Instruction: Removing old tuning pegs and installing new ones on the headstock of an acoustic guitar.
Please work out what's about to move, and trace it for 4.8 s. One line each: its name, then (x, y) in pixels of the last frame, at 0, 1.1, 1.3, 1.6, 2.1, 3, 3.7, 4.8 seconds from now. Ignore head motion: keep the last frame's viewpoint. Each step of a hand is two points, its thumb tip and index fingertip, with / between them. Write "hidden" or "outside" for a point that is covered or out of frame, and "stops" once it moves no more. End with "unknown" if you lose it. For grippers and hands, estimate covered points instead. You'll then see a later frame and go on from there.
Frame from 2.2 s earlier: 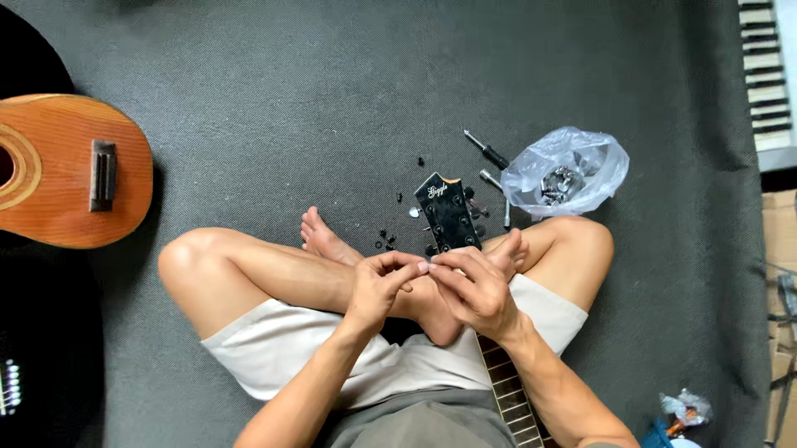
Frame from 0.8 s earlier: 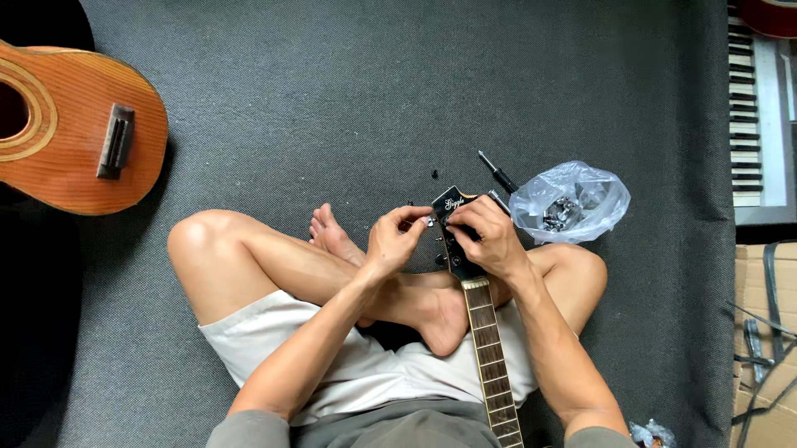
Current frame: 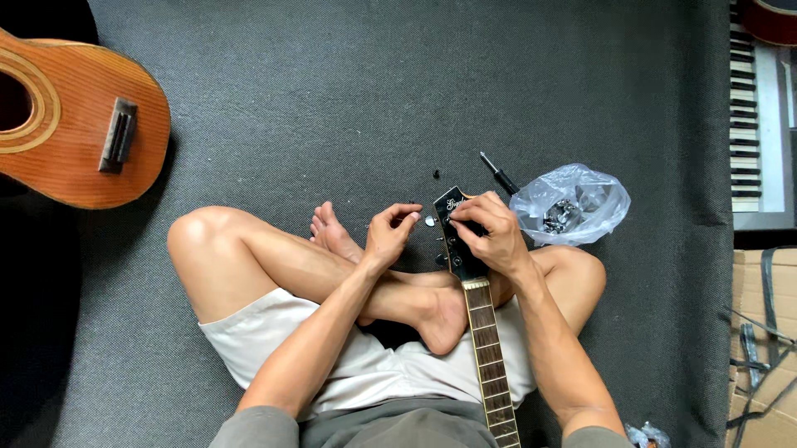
guitar with black headstock: (476, 286) (478, 290) (479, 297) (476, 316) (460, 322) (464, 308) (474, 303) (470, 305)
silver Y-shaped socket wrench: (506, 212) (506, 212) (506, 212) (506, 212) (506, 212) (490, 174) (523, 234) (440, 237)
left hand: (415, 215)/(419, 206) (443, 222)/(439, 212) (435, 224)/(433, 216) (431, 233)/(428, 221) (416, 242)/(412, 229) (420, 235)/(420, 228) (432, 233)/(420, 208) (436, 243)/(440, 226)
right hand: (451, 220)/(450, 218) (473, 232)/(477, 221) (454, 234)/(455, 225) (446, 246)/(449, 239) (548, 211)/(546, 207) (491, 184)/(490, 177) (543, 205)/(509, 201) (457, 235)/(459, 238)

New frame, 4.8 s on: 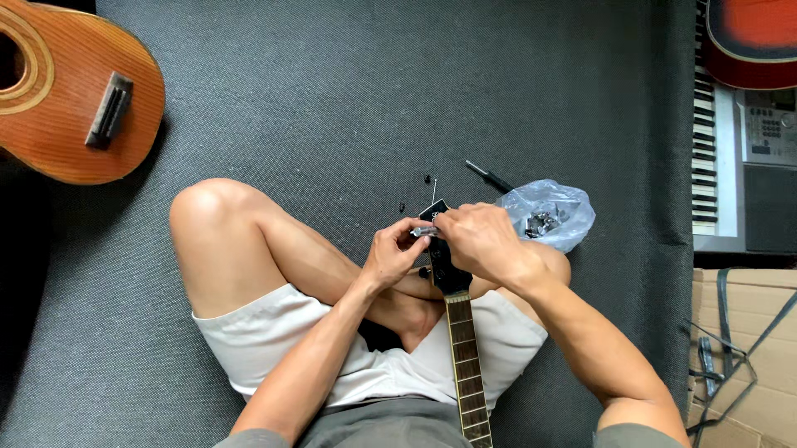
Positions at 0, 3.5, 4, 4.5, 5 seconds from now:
silver Y-shaped socket wrench: (431, 231) hidden hidden (426, 226) (448, 231)

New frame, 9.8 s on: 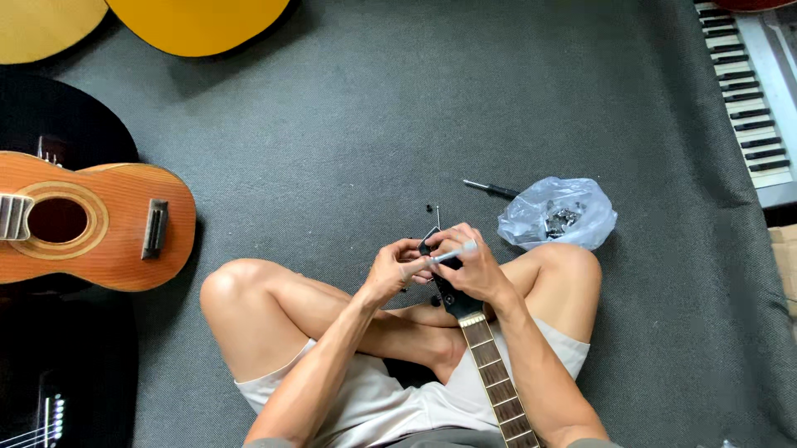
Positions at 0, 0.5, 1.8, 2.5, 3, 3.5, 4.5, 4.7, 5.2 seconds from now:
silver Y-shaped socket wrench: (442, 258) (434, 259) (436, 261) (436, 262) (438, 263) (463, 248) (480, 240) (476, 245) (434, 256)
right hand: (428, 266)/(433, 258) (426, 270)/(426, 254) (428, 267)/(431, 262) (430, 269)/(426, 260) (424, 268)/(434, 261) (439, 258)/(441, 252) (476, 248)/(467, 229) (478, 253)/(465, 234) (442, 259)/(445, 257)

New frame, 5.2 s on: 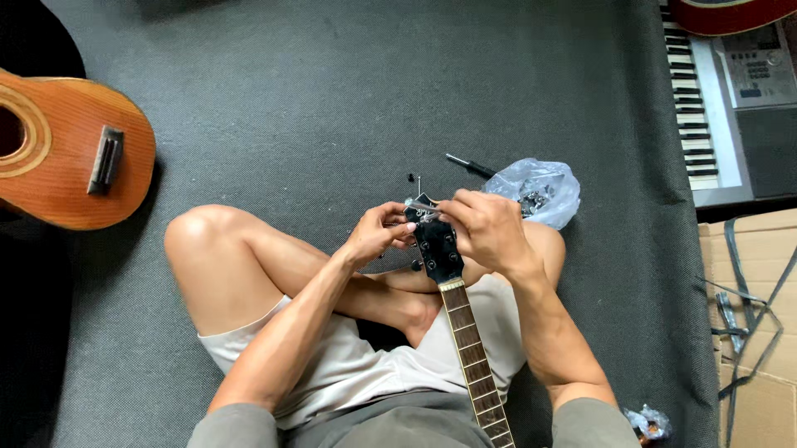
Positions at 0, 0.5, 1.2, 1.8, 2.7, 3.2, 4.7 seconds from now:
silver Y-shaped socket wrench: (431, 209) (413, 219) (429, 222) (429, 219) stops
right hand: (439, 212)/(442, 211) (427, 217)/(430, 220) (457, 229)/(453, 187) (419, 226)/(428, 222) (421, 221)/(432, 221) (421, 222)/(428, 220) (414, 221)/(426, 219)

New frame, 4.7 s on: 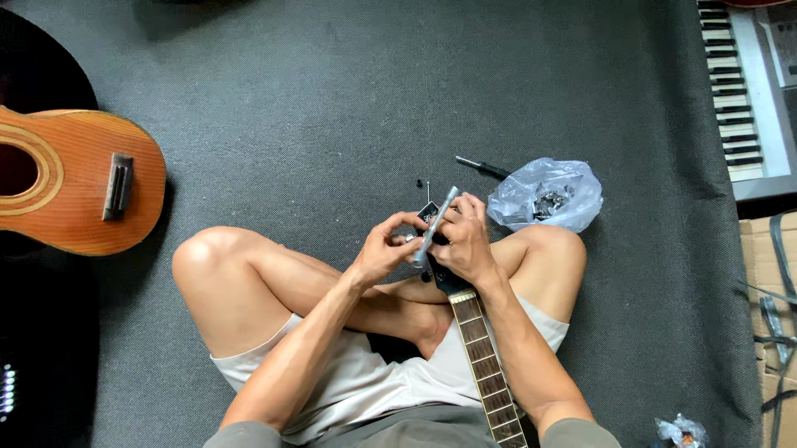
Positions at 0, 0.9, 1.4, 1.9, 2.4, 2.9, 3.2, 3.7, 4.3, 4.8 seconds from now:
left hand: (425, 242)/(425, 226) (420, 239)/(426, 229) (432, 237)/(431, 227) (424, 223)/(428, 223) (421, 235)/(404, 212) (425, 234)/(422, 219) stops

